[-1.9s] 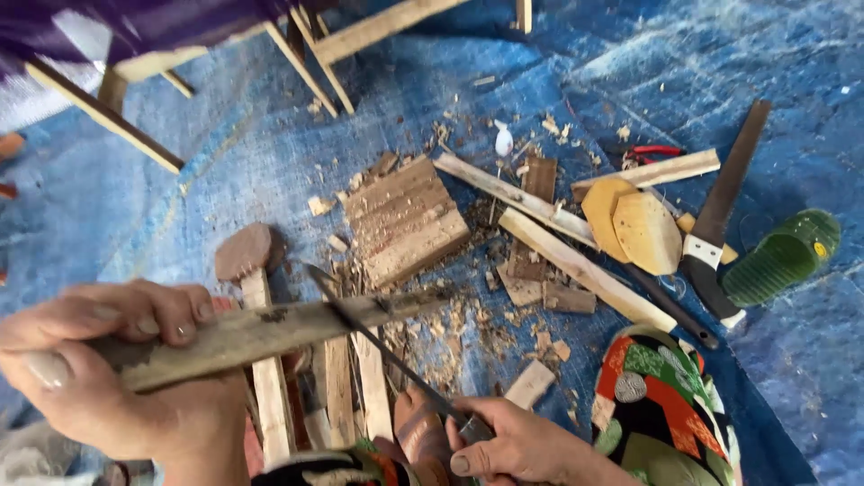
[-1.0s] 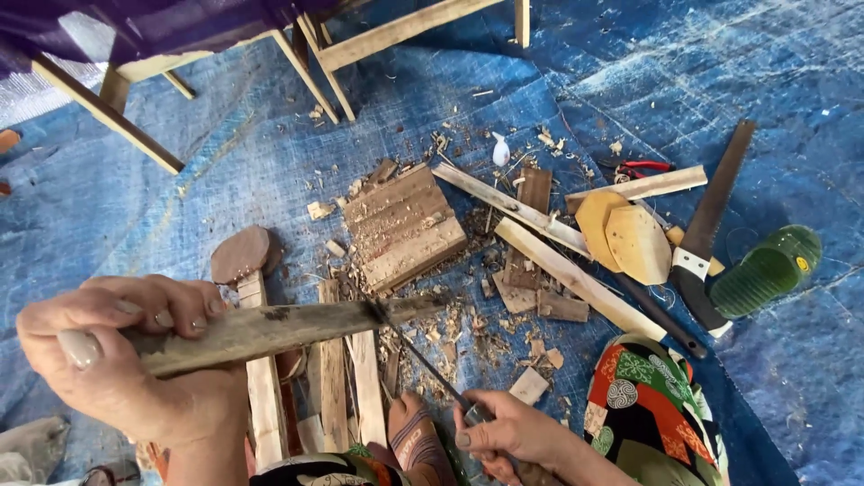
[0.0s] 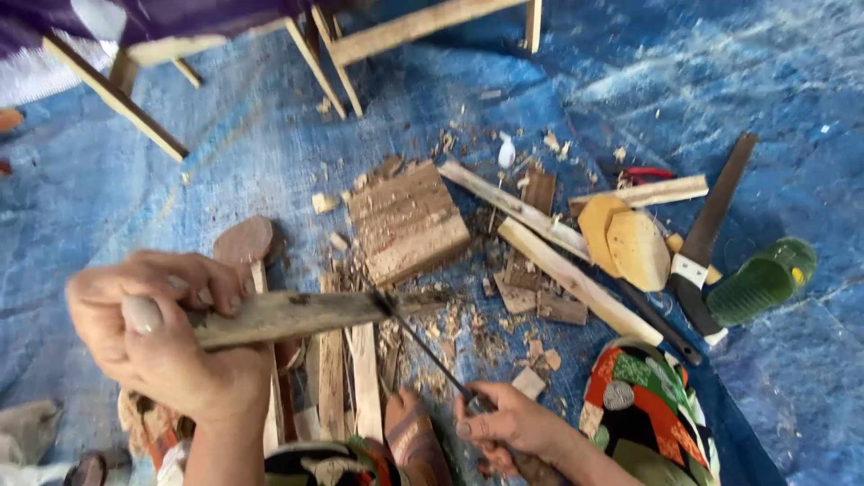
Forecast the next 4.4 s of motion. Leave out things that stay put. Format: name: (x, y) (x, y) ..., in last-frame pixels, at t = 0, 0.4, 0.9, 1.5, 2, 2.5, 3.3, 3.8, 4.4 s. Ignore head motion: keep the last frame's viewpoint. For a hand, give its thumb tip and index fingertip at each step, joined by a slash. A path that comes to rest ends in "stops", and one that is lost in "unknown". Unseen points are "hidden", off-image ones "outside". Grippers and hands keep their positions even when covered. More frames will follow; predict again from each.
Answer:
left hand: (150, 271)/(151, 294) (151, 275)/(163, 300) (163, 278)/(167, 294) (140, 292)/(162, 301) (158, 287)/(164, 306) (135, 253)/(151, 296) (134, 278)/(149, 296) (138, 266)/(158, 287) (147, 283)/(160, 292)
right hand: (457, 425)/(465, 425) (466, 418)/(469, 420) (469, 416)/(468, 414) (466, 418)/(466, 412) (462, 422)/(462, 421) (466, 415)/(464, 407) (460, 417)/(464, 416) stops

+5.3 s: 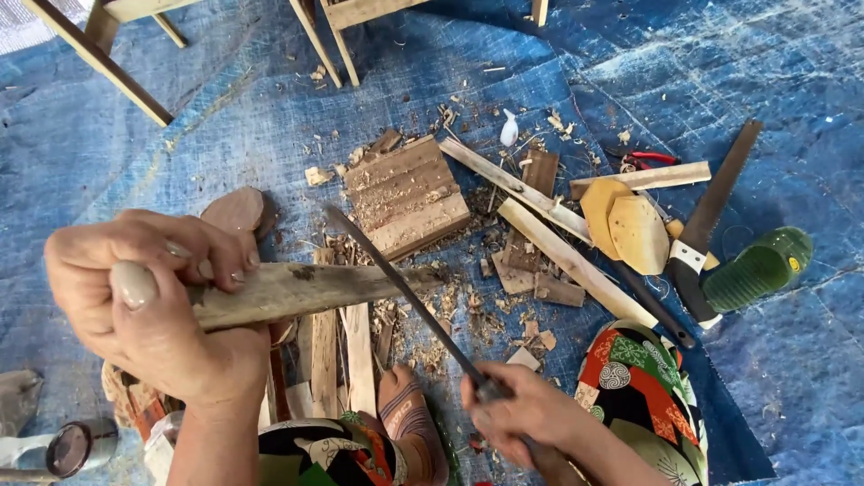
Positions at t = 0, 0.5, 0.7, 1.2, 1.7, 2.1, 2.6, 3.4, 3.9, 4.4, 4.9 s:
long weathered wooden plank: (294, 290) (298, 290) (301, 296) (288, 288) (273, 282) (263, 280) (244, 274) (238, 270) (237, 257) (226, 270) (258, 275)
hooked machete with wooden handle: (456, 354) (449, 359) (463, 353) (448, 353) (426, 361) (430, 360) (426, 360) (429, 355) (433, 357) (422, 361) (469, 350)
left hand: (133, 242)/(147, 265) (134, 235)/(152, 265) (148, 234)/(157, 272) (111, 227)/(121, 267) (63, 235)/(98, 272) (43, 246)/(83, 260) (24, 231)/(69, 248) (10, 215)/(55, 239) (10, 201)/(63, 233) outside/(49, 235) (38, 229)/(93, 233)
right hand: (473, 418)/(468, 409) (479, 443)/(473, 429) (467, 391)/(470, 390) (466, 417)/(463, 406) (446, 429)/(449, 416) (436, 416)/(446, 409) (439, 414)/(449, 414) (433, 407)/(444, 404) (436, 406)/(442, 406) (435, 417)/(424, 398) (463, 376)/(474, 378)

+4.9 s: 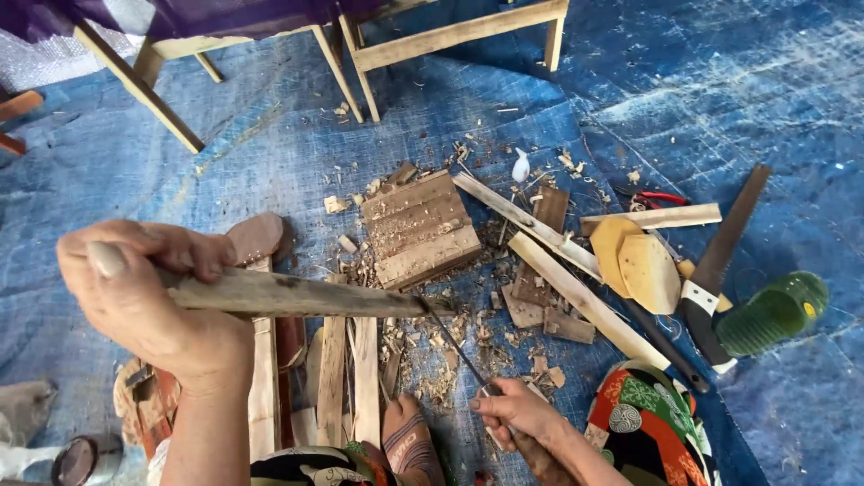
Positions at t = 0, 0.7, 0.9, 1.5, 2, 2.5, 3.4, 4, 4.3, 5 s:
long weathered wooden plank: (283, 296) (286, 299) (279, 303) (259, 244) (284, 259) (376, 250) (413, 236) (599, 250) (638, 281) (320, 211)
hooked machete with wooden handle: (479, 378) (426, 386) (468, 377) (528, 376) (532, 388) (537, 413) stops
left hand: (93, 247)/(137, 250) (101, 268)/(123, 270) (83, 269)/(112, 276) (247, 203)/(209, 182) (192, 209)/(207, 183) (207, 205)/(241, 172) (434, 234)/(423, 193) (518, 300)/(510, 321) (512, 306)/(500, 239) (374, 225)/(362, 183)
right hand: (472, 404)/(483, 407) (436, 454)/(442, 445) (461, 402)/(469, 404) (526, 415)/(539, 415) (539, 406)/(550, 399) (611, 343)/(543, 313) (623, 250)/(572, 264) (763, 240)/(696, 235) (709, 278)/(693, 274) (550, 418)/(547, 412)

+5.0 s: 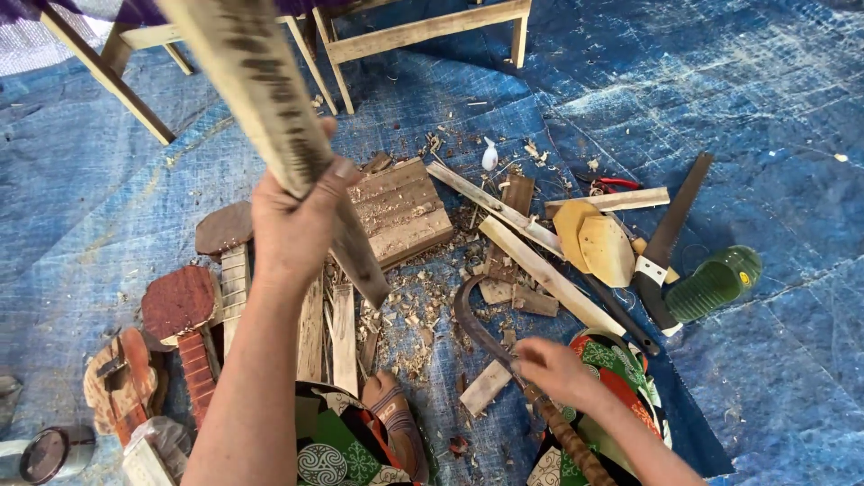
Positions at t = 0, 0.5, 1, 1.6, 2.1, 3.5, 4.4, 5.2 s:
long weathered wooden plank: (300, 155) (234, 184) (241, 215) (214, 228) (235, 227) (267, 277) (262, 289) (263, 288)
hooked machete with wooden handle: (508, 359) (514, 365) (422, 337) (436, 344) (477, 368) (446, 356) (452, 358) (452, 365)
left hand: (348, 169)/(336, 133) (264, 159)/(241, 147) (189, 171)/(166, 141) (153, 190)/(164, 178) (232, 191)/(220, 187) (232, 254)/(242, 261) (225, 261)/(226, 268) (235, 261)/(219, 251)
right hand: (516, 368)/(514, 365) (526, 400)/(522, 379) (445, 425)/(452, 409) (459, 424)/(461, 413) (491, 413)/(475, 362) (444, 397)/(433, 369) (452, 400)/(442, 380) (450, 407)/(441, 382)

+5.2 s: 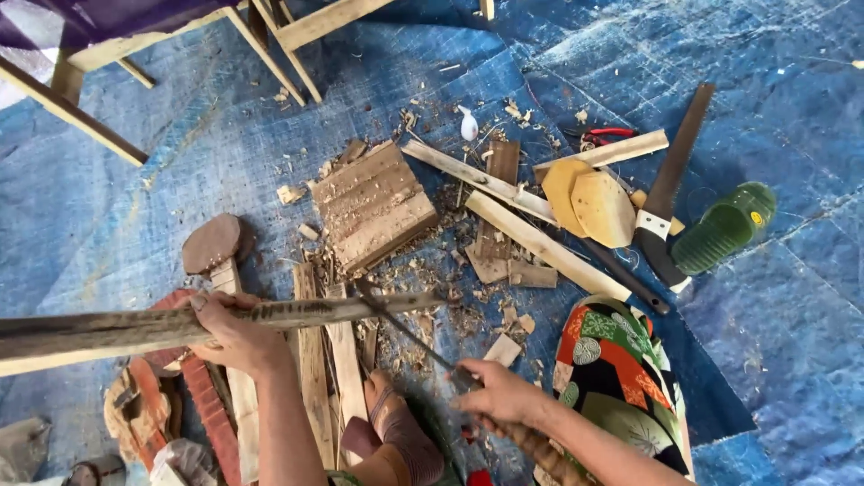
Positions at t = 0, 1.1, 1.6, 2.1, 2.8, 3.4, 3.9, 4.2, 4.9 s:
long weathered wooden plank: (236, 321) (235, 312) (211, 320) (211, 326) (134, 414) (118, 195) (162, 143) (190, 155) (206, 235)
hooked machete with wooden handle: (448, 366) (450, 361) (463, 367) (436, 372) (522, 375) (747, 307) (740, 443) outside (790, 257)
left hand: (197, 302)/(182, 290) (192, 291)/(197, 284) (223, 291)/(216, 282) (277, 292)/(281, 290) (45, 396)/(87, 380) (84, 163)/(114, 149) (149, 127)/(180, 121) (183, 124)/(202, 124) (110, 178)/(133, 168)
right hand: (452, 406)/(442, 379) (460, 395)/(455, 381) (474, 387)/(474, 381) (463, 404)/(461, 389) (532, 388)/(530, 380) (733, 345)/(736, 295) (752, 435)/(719, 408) (772, 414)/(761, 394) (797, 309)/(796, 284)

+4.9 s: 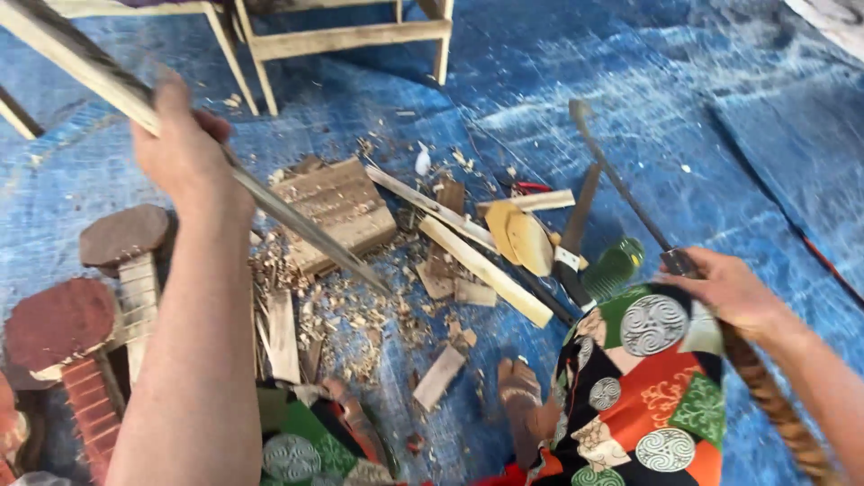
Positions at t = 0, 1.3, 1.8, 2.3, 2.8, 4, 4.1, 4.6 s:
long weathered wooden plank: (229, 169) (135, 115) (159, 82) (146, 60) (164, 104) (149, 120) (146, 109) (141, 110)
hooked machete with wooden handle: (661, 240) (425, 234) (425, 234) (452, 278) (377, 212) (331, 216) (366, 211) (319, 192)
square wooden chopping block: (333, 213) (319, 182) (320, 201) (327, 206) stops
left hand: (165, 85)/(177, 87) (54, 65)/(84, 88) (107, 37)/(118, 63) (184, 46)/(181, 54) (138, 66)/(126, 69) (125, 77)/(114, 82) (131, 76)/(131, 76) (119, 71)/(109, 74)
right hand: (665, 283)/(661, 270) (351, 219)/(351, 237) (348, 252)/(342, 265) (472, 326)/(472, 310) (398, 297)/(404, 292) (359, 296)/(362, 291) (377, 277)/(385, 276) (358, 289)/(360, 282)

